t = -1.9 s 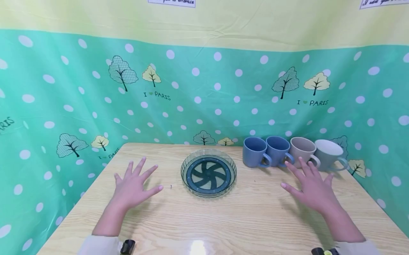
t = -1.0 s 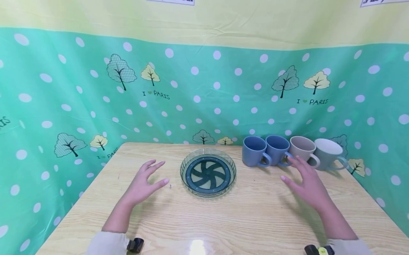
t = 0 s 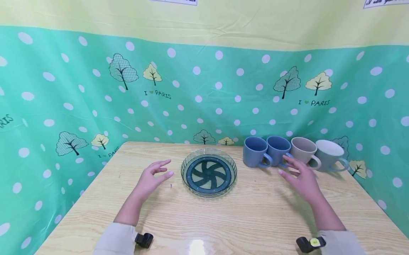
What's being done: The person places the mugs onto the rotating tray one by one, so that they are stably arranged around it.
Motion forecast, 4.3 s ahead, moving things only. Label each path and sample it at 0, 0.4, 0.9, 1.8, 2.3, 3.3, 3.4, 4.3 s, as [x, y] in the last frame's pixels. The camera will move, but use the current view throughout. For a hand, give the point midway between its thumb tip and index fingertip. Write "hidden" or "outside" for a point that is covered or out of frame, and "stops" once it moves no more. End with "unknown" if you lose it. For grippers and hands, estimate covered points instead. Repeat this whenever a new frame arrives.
left hand: [168, 167] [169, 166] [173, 167] [179, 166] [182, 167] stops
right hand: [281, 165] [279, 164] [275, 161] [269, 161] [268, 161] stops

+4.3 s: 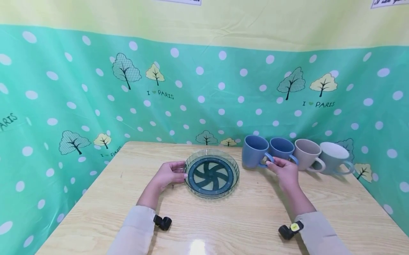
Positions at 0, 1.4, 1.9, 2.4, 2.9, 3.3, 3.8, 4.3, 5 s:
blue mug: [254, 152] [246, 145] [239, 143] [231, 143] [225, 143] [220, 144] [216, 147] [214, 150] [216, 151]
right hand: [268, 161] [262, 153] [254, 150] [247, 148] [241, 147] [235, 148] [231, 150] stops

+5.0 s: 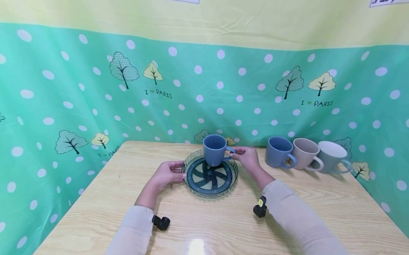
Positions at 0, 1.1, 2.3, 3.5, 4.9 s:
right hand: [230, 152] [232, 152] [235, 155] [246, 157] [271, 160]

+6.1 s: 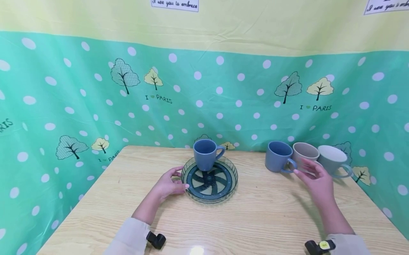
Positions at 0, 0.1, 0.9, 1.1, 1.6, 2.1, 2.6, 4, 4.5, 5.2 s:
blue mug: [278, 157] [278, 157] [278, 157] [278, 157] [278, 157] [278, 157] [279, 156] [278, 152] [274, 151] [267, 151]
left hand: [183, 178] [183, 178] [179, 174] [179, 171] [181, 168] [183, 168] [183, 169] stops
right hand: [298, 166] [300, 166] [300, 167] [298, 167] [294, 165] [292, 165] [291, 165] [289, 163] [284, 163] [278, 163]

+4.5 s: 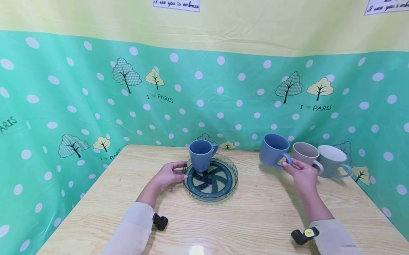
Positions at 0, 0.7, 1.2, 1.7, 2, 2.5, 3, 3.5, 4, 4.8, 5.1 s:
blue mug: [273, 150] [268, 150] [263, 150] [256, 150] [251, 150] [242, 149] [233, 152] [225, 155] [222, 157] stops
right hand: [284, 162] [278, 163] [274, 163] [267, 163] [262, 162] [256, 160] [246, 162] [238, 163] [235, 165] [234, 162] [233, 160]

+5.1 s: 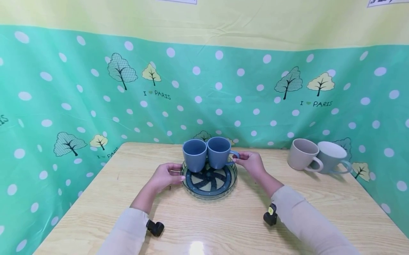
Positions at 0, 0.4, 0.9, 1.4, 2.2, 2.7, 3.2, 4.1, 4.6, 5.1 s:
left hand: [181, 173] [180, 173] [179, 168] [180, 165] [181, 166] [180, 167] [179, 170] stops
right hand: [232, 158] [232, 156] [240, 157] [244, 158] [252, 161] [260, 163] [265, 164] [277, 165] [284, 165] [291, 166]

